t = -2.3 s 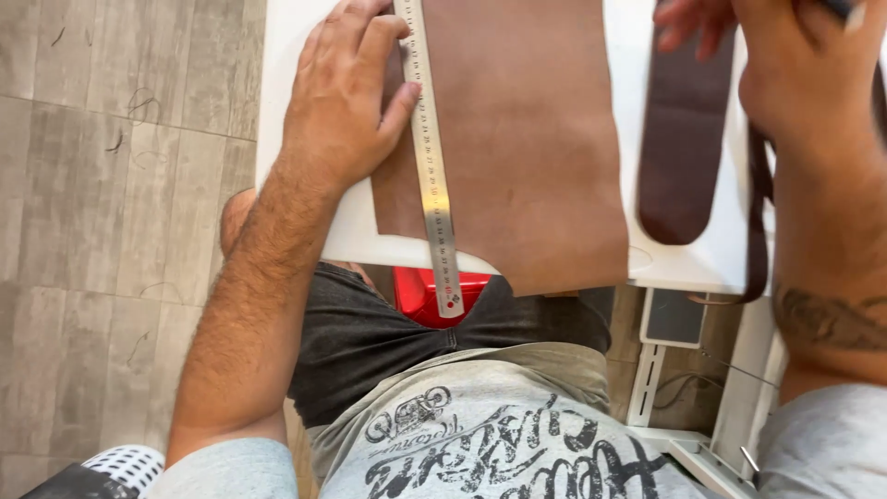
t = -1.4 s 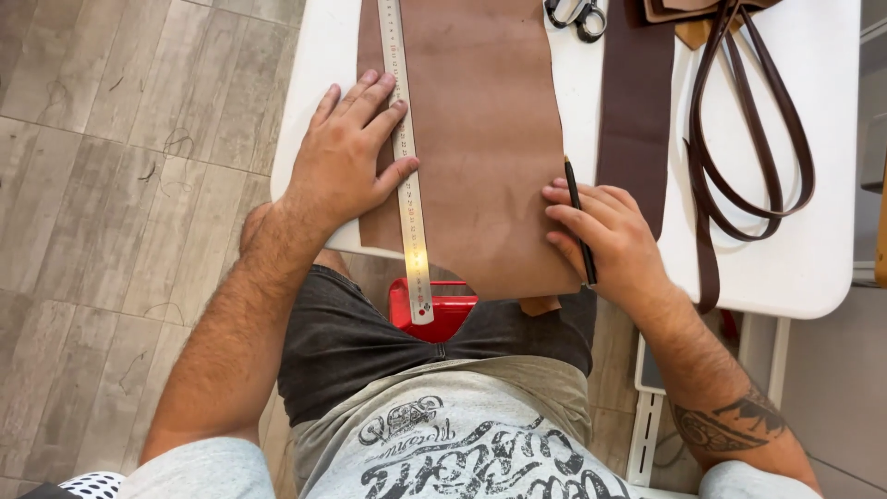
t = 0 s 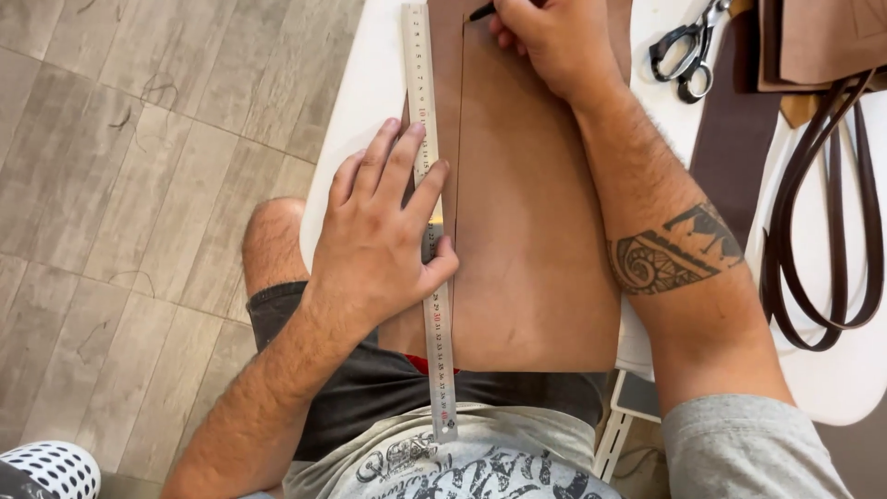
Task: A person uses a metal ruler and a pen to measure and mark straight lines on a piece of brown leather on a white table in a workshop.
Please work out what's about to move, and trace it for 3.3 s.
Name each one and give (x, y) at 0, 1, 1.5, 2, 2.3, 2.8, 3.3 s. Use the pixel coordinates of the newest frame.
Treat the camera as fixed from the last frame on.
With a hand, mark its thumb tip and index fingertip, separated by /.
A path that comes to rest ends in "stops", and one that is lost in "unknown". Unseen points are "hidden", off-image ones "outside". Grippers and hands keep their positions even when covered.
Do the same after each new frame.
light brown leather sheet: (520, 194) (520, 194) (520, 194) (520, 194) (511, 208) (486, 223) (329, 222)
metal ruler: (431, 222) (439, 241) (444, 284) (507, 375) hidden (620, 373) (601, 302)
black pen: (485, 11) (527, 239) (562, 429) outside outside (691, 379) (688, 365)
left hand: (442, 238)/(444, 167) (443, 233)/(446, 169) (423, 209)/(442, 170) (344, 258)/(314, 227) (421, 338)/(429, 326) (431, 368)/(438, 349) (174, 321)/(176, 318)
right hand: outside/(502, 30) outside/(519, 5) (494, 376)/(496, 367) (445, 461)/(434, 461) (598, 469)/(584, 449) (635, 335)/(652, 312) (631, 328)/(651, 309)

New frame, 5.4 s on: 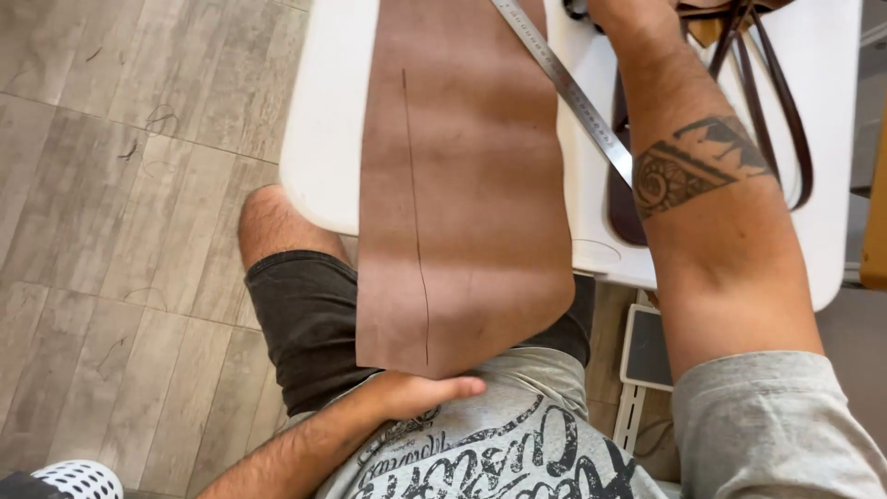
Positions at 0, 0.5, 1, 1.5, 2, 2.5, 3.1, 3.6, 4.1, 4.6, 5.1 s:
light brown leather sheet: (464, 180) (456, 196) (490, 227) (444, 181) (436, 157) (443, 135) (434, 151) stops
metal ruler: (571, 94) (571, 94) (571, 94) (571, 94) (571, 94) (623, 115) (585, 93) (473, 243) (460, 231) (463, 213) (464, 209)
black-handled scissors: (577, 10) (599, 82) (627, 170) (661, 277) (738, 170) (703, 143) stops
left hand: (480, 384)/(469, 332) (384, 341)/(404, 327) (434, 317)/(458, 303) (337, 139)/(336, 110) (396, 101)/(384, 67) (429, 95)/(407, 46) (465, 279)/(422, 205) (450, 285)/(408, 236) (420, 249)/(365, 208) stops

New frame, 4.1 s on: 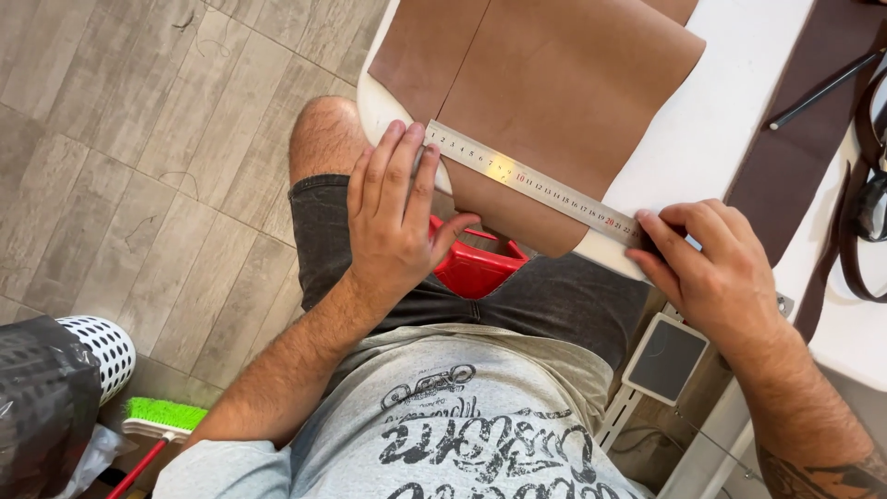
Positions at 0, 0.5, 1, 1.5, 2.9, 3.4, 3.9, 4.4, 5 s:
metal ruler: (603, 218) (598, 209) (597, 207) (604, 206) (604, 207) (617, 203) stops
left hand: (484, 208)/(435, 145) (481, 207)/(434, 147) (479, 208)/(433, 150) (481, 213)/(435, 150) (482, 209)/(436, 148) (484, 207)/(441, 148) (490, 213)/(454, 157) stops
right hand: (630, 247)/(645, 214) (629, 256)/(643, 219) (628, 259)/(643, 222) (625, 261)/(641, 224) (626, 260)/(640, 235) stops

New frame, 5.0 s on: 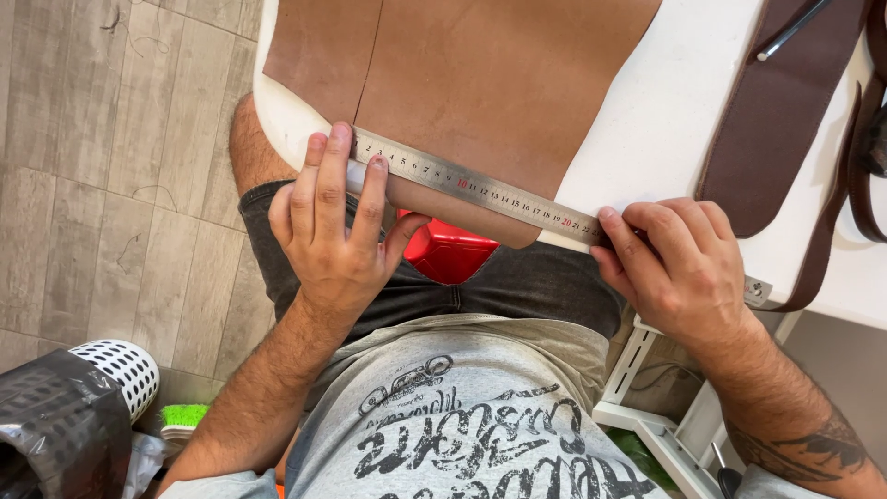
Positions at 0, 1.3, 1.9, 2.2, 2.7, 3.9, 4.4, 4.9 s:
metal ruler: (554, 218) (554, 218) (551, 214) (551, 217) (547, 218) (541, 222) (506, 220) (506, 217)
black pen: (793, 29) (793, 29) (793, 29) (791, 21) (663, 177) (581, 145) (405, 76) (403, 69)
left hand: (425, 218)/(380, 162) (427, 228)/(378, 158) (453, 244)/(399, 154) (450, 239)/(397, 156) (445, 231)/(399, 157) (443, 227)/(399, 162) (429, 234)/(393, 162) (434, 231)/(397, 162)
right hand: (594, 241)/(607, 212) (596, 241)/(608, 213) (828, 64)/(814, 28) (833, 22)/(822, 12) (664, 154)/(654, 164) (576, 125)/(579, 133) (394, 63)/(413, 79) (388, 56)/(401, 75)

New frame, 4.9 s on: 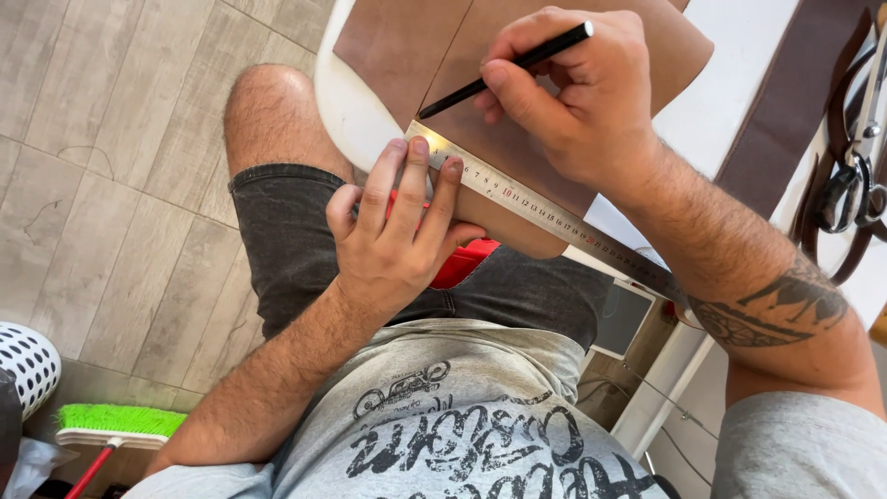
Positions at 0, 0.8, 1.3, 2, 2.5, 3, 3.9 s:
light brown leather sheet: (492, 76) (492, 76) (492, 76) (486, 105) (494, 121) (475, 143) (513, 65)
metal ruler: (565, 226) (577, 227) (583, 227) (791, 109) stops
black pen: (506, 71) (738, 83) stops
left hand: (487, 231)/(454, 159) (489, 230)/(457, 160) (460, 212)/(381, 185) (428, 235)/(422, 225) (412, 252)/(408, 228) (380, 235)/(374, 235) (403, 204)/(385, 169)
right hand: (487, 55)/(492, 76) (637, 192)/(676, 197) (616, 273)/(626, 237) outside (839, 165)/(873, 136) (827, 195)/(862, 144) (827, 188)/(841, 161)

